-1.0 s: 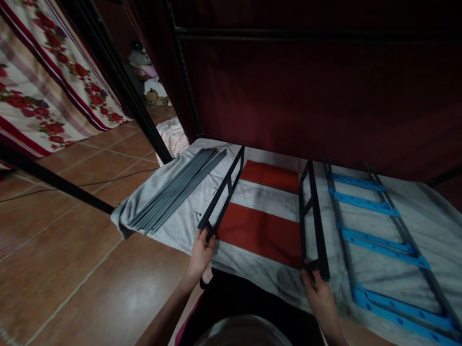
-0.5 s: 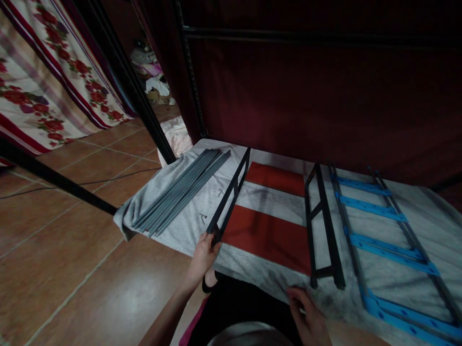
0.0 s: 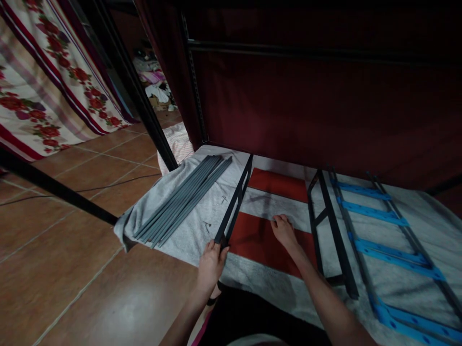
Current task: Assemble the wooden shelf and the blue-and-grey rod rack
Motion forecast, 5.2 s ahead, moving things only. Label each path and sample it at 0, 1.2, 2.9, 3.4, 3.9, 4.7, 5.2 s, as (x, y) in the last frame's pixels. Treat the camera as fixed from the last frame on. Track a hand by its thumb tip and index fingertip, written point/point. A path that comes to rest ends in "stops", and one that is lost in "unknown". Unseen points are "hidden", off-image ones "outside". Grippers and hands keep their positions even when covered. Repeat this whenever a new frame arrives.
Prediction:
red-brown wooden shelf board: (270, 244) (276, 248) (282, 255) (280, 263) (280, 262) (277, 254) (272, 255)
small metal screw: hidden hidden (208, 232) hidden hidden hidden (269, 272)
left hand: (226, 247)/(224, 247) (227, 247)/(224, 248) (209, 228)/(206, 226) (221, 239)/(224, 234) (223, 240)/(229, 233) (266, 254)/(265, 239) (269, 255)/(269, 246)
right hand: (275, 222)/(273, 221) (280, 238)/(276, 231) (282, 244)/(278, 240) (283, 264)/(275, 257) (283, 264)/(277, 257) (288, 284)/(280, 272) (269, 285)/(268, 276)

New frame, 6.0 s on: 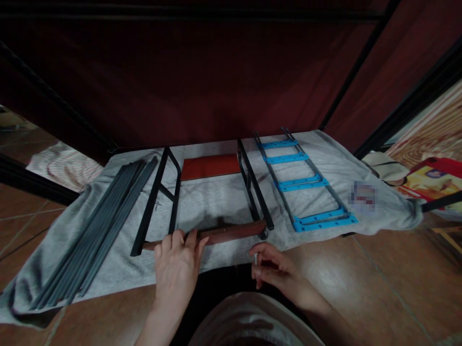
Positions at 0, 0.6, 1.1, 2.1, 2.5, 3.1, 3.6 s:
red-brown wooden shelf board: (208, 236) (210, 235) (210, 235) (210, 233) (210, 232) (211, 230) (217, 227)
small metal screw: (256, 259) (281, 214) (280, 216) (275, 214) hidden hidden hidden
left hand: (206, 241)/(197, 232) (226, 235)/(222, 226) (246, 231)/(243, 220) (261, 222)/(262, 220) (262, 221)/(263, 219) (264, 221)/(264, 218) (267, 221)/(265, 216)
right hand: (257, 268)/(251, 256) (280, 217)/(281, 213) (278, 216)/(278, 215) (277, 216)/(269, 210) (277, 214)/(275, 225) (277, 216)/(270, 213) (276, 212)/(274, 223)

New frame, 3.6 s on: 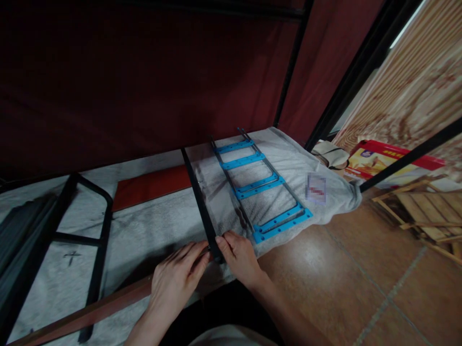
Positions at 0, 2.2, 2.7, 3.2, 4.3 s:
red-brown wooden shelf board: (121, 298) hidden hidden (143, 281) (115, 310)

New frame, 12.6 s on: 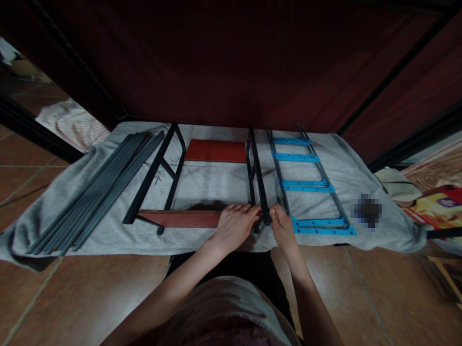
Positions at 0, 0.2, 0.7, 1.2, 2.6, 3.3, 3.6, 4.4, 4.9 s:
left hand: (258, 218)/(261, 211) (257, 219)/(261, 211) (254, 218)/(258, 210) (254, 222)/(264, 200) (255, 211)/(270, 208) stops
right hand: (272, 210)/(269, 219) (272, 213)/(267, 215) (267, 230)/(262, 224) (263, 225)/(258, 219) (261, 220)/(258, 226) (261, 220)/(257, 222) stops

